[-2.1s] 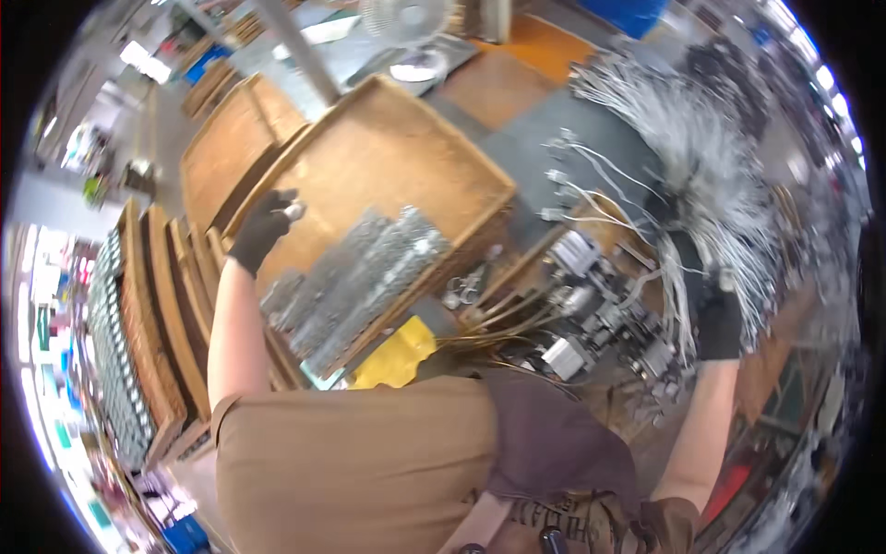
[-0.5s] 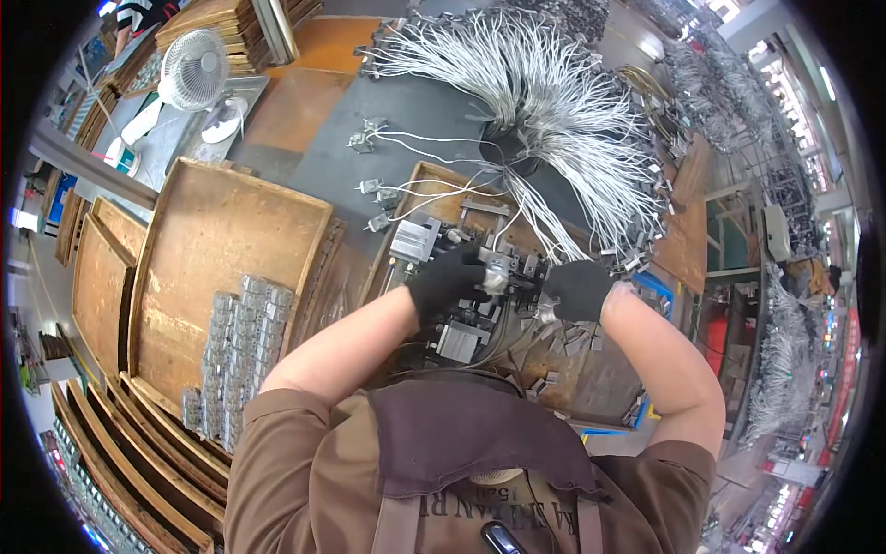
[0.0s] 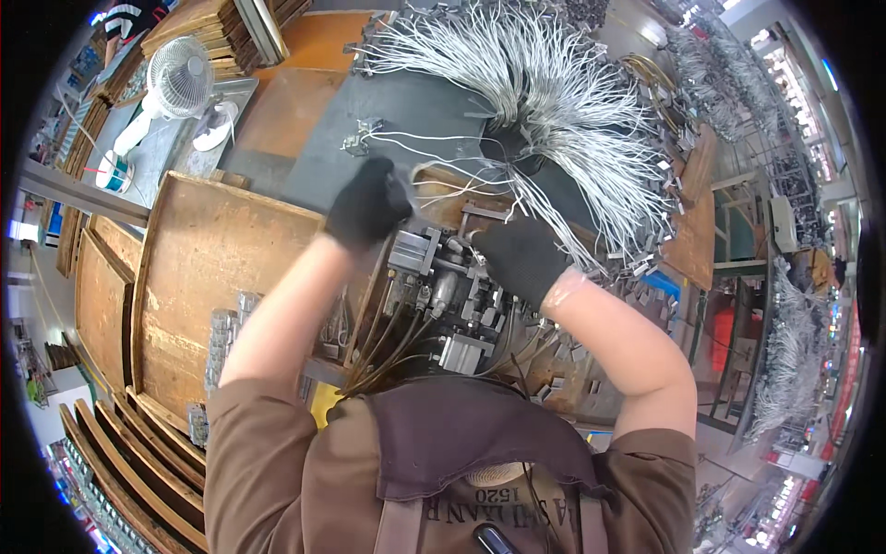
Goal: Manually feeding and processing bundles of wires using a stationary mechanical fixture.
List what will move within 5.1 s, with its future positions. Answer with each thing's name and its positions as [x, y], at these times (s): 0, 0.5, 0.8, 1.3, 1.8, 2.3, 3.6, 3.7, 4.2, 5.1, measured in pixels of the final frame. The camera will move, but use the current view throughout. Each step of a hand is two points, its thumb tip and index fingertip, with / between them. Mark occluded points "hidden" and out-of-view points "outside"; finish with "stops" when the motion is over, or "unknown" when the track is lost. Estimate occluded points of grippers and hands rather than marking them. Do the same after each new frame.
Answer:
small metal component: hidden [477, 278] [476, 279] [475, 277] [478, 274] [475, 287] [464, 296] [472, 298] [487, 286] [487, 286]
white wire with connector: [512, 215] [521, 226] [519, 228] [515, 224] [504, 232] [505, 243] [514, 242] [525, 245] [509, 239] [509, 239]
left hand: [411, 208]/[404, 180] [478, 300]/[473, 256] [480, 298]/[477, 260] [471, 291]/[471, 257] [477, 280]/[482, 272] [486, 309]/[477, 261] [488, 337]/[490, 328] [502, 345]/[503, 333] [505, 346]/[505, 339] [313, 343]/[315, 334]
right hand: [491, 266]/[474, 241] [505, 292]/[481, 241] [504, 282]/[480, 244] [501, 272]/[469, 242] [507, 279]/[503, 247] [501, 306]/[494, 288] [515, 345]/[515, 292] [533, 358]/[527, 313] [600, 325]/[600, 296] [585, 291]/[591, 256]

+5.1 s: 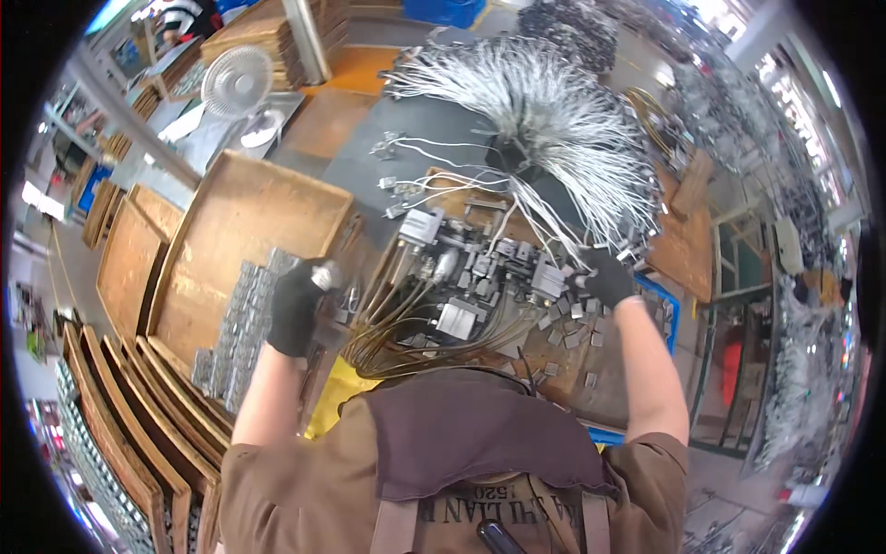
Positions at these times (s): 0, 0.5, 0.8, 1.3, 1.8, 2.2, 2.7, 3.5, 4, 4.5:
small metal component: [483, 265] [483, 265] [483, 265] [483, 265] [498, 252] [409, 185] [411, 175] stops
small metal component: hidden [205, 366] [205, 364] [170, 267] [266, 260] [363, 256] [478, 254] [474, 258] [474, 256] [481, 249]
white wire with connector: [503, 226] [503, 226] [503, 226] [505, 223] [507, 219] [456, 181] [455, 172] stops
white wire with connector: [568, 238] [540, 201] [506, 195] [508, 203] [543, 239] [508, 200] [512, 210] stops
left hand: [332, 276]/[335, 274] [192, 310]/[184, 298] [204, 373]/[200, 354] [174, 274]/[179, 263] [501, 255]/[504, 260] [413, 178]/[413, 156] [474, 269]/[478, 241] [468, 270]/[470, 242] [471, 274]/[474, 244] [476, 253]/[482, 242]
right hand: [577, 280]/[582, 250] [559, 204]/[554, 207] [508, 222]/[515, 209] [495, 249]/[498, 236] [548, 292]/[542, 286] [490, 245]/[479, 230] [489, 262]/[473, 223] [491, 257]/[478, 229] [497, 259]/[474, 229] [491, 252]/[470, 217]

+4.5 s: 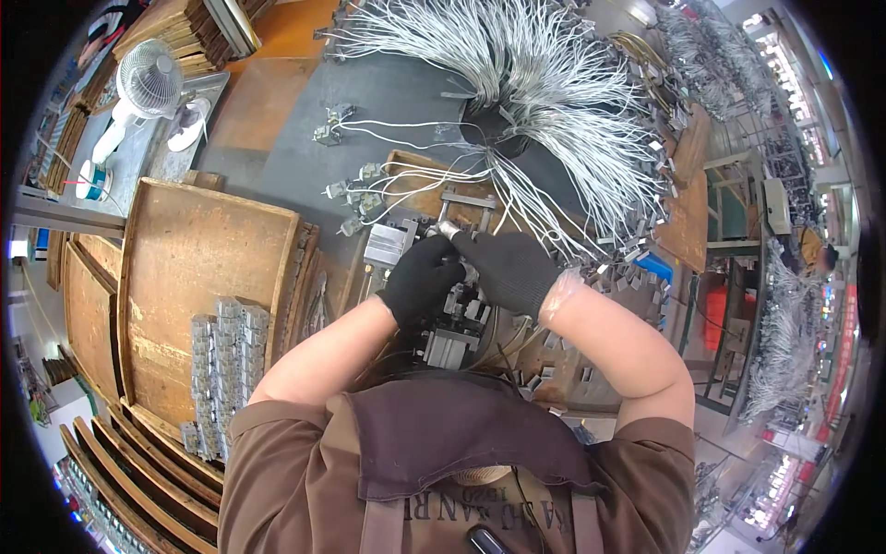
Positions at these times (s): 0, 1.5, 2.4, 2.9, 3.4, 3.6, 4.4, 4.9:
small metal component: [465, 266] [469, 291] [469, 291] [469, 291] [490, 266] [468, 214] [384, 200] [384, 200]
small metal component: hidden hidden [193, 417] [128, 355] [214, 335] [260, 323] [462, 276] [455, 264]
white wire with connector: [500, 219] [486, 249] [486, 249] [486, 249] [497, 230] [485, 185] [434, 183] hidden
white wire with connector: hidden hidden [492, 169] [510, 252] [546, 242] [535, 236] [503, 215] [495, 210]
left hand: [459, 269]/[465, 249] [442, 288]/[436, 258] [196, 435]/[184, 410] [145, 359]/[138, 346] [502, 288]/[503, 269] [464, 217]/[473, 211] [458, 294]/[462, 253] [449, 266]/[455, 245]
right hand: [478, 272]/[450, 229] [546, 227]/[554, 209] [478, 164]/[476, 168] [499, 318]/[496, 298] [567, 300]/[565, 291] [551, 291]/[547, 286] [483, 282]/[458, 239] [476, 268]/[449, 231]

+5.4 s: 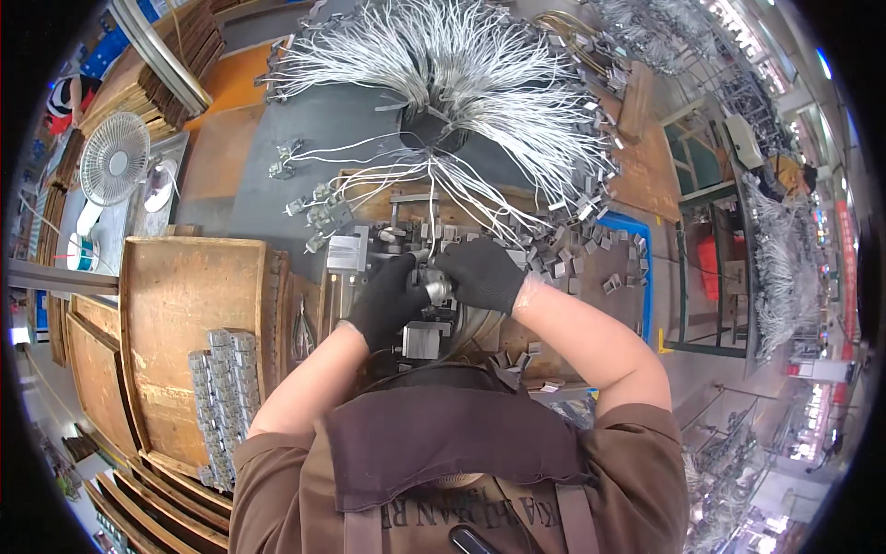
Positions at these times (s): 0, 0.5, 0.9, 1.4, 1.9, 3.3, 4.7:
small metal component: [429, 278] [430, 271] [431, 271] [431, 271] [431, 271] [324, 195] hidden
small metal component: hidden hidden hidden hidden [211, 475] hidden [408, 266]
white wire with connector: [432, 222] [435, 214] [434, 220] [434, 220] [434, 220] [373, 179] hidden
white wire with connector: hidden hidden hidden hidden [479, 145] [417, 185] [417, 193]
left hand: [432, 286]/[427, 259] [432, 278]/[416, 258] [419, 276]/[404, 256] [189, 361]/[181, 351] [216, 488]/[208, 473] [326, 195]/[315, 185] [413, 284]/[411, 248]
right hand: [450, 281]/[439, 269] [442, 274]/[439, 261] [452, 267]/[457, 251] [551, 203]/[551, 195] [512, 94]/[499, 101] [428, 247]/[402, 226] [431, 265]/[395, 229]

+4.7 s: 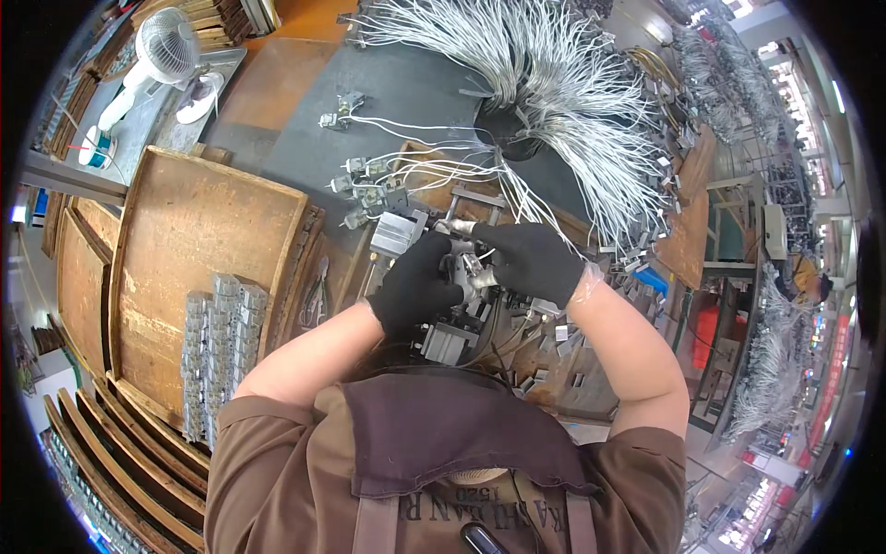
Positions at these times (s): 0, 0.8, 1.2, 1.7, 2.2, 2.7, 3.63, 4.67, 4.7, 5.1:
small metal component: [461, 270] [470, 263] [471, 281] [474, 276] [388, 169] stops
small metal component: hidden hidden hidden hidden hidden hidden [191, 247] [432, 214] [435, 229] [468, 267]
white wire with connector: [515, 211] [520, 217] [510, 242] [513, 232] [504, 248] [504, 248] [504, 248] [504, 248] [504, 248] hidden
white wire with connector: hidden hidden hidden hidden hidden [561, 208] [512, 230] [510, 195] [510, 196] [514, 211]
left hand: [456, 287]/[465, 249] [468, 265]/[471, 247] [480, 290]/[477, 261] [479, 280]/[471, 253] [452, 278]/[447, 251] [173, 317]/[160, 291] [208, 254]/[211, 237] [431, 228]/[433, 178] [437, 249]/[442, 199] [467, 284]/[467, 240]
right hand: [485, 276]/[461, 229] [483, 264]/[470, 227] [492, 294]/[488, 277] [487, 284]/[493, 269] [527, 262]/[540, 241] [596, 219]/[584, 201] [503, 289]/[506, 271] [481, 251]/[468, 219] [481, 256]/[466, 218] [489, 276]/[459, 227]

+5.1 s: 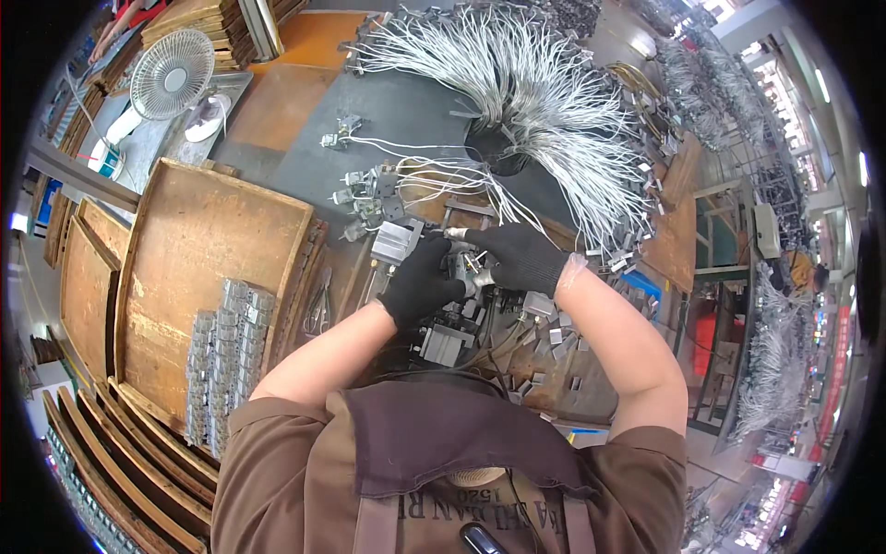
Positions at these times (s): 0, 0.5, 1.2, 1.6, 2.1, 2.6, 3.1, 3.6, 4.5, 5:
small metal component: [462, 270] [463, 260] [465, 283] [468, 277] [465, 284] [465, 284] [465, 284] [465, 284] [435, 199] [385, 194]
small metal component: hidden hidden hidden hidden hidden hidden [208, 316] [274, 226] [401, 252] [459, 264]
white wire with connector: [501, 212] [498, 207] [489, 236] [490, 232] [484, 242] [484, 242] [484, 242] [484, 242] [461, 182] [434, 182]
white wire with connector: hidden hidden hidden hidden hidden [553, 212] [478, 186] [511, 236] [529, 238] [496, 205]
left hand: [462, 286]/[461, 245] [459, 263]/[460, 242] [467, 300]/[461, 264] [475, 282]/[467, 255] [452, 291]/[443, 267] [188, 284]/[178, 273] [209, 320]/[210, 310] [288, 245]/[281, 220] [437, 209]/[437, 192] [456, 282]/[463, 241]
right hand: [482, 277]/[452, 232] [477, 262]/[448, 220] [484, 298]/[481, 281] [480, 289]/[486, 273] [540, 255]/[547, 238] [583, 225]/[582, 212] [507, 167]/[501, 181] [486, 304]/[490, 281] [556, 290]/[549, 286] [490, 263]/[463, 223]

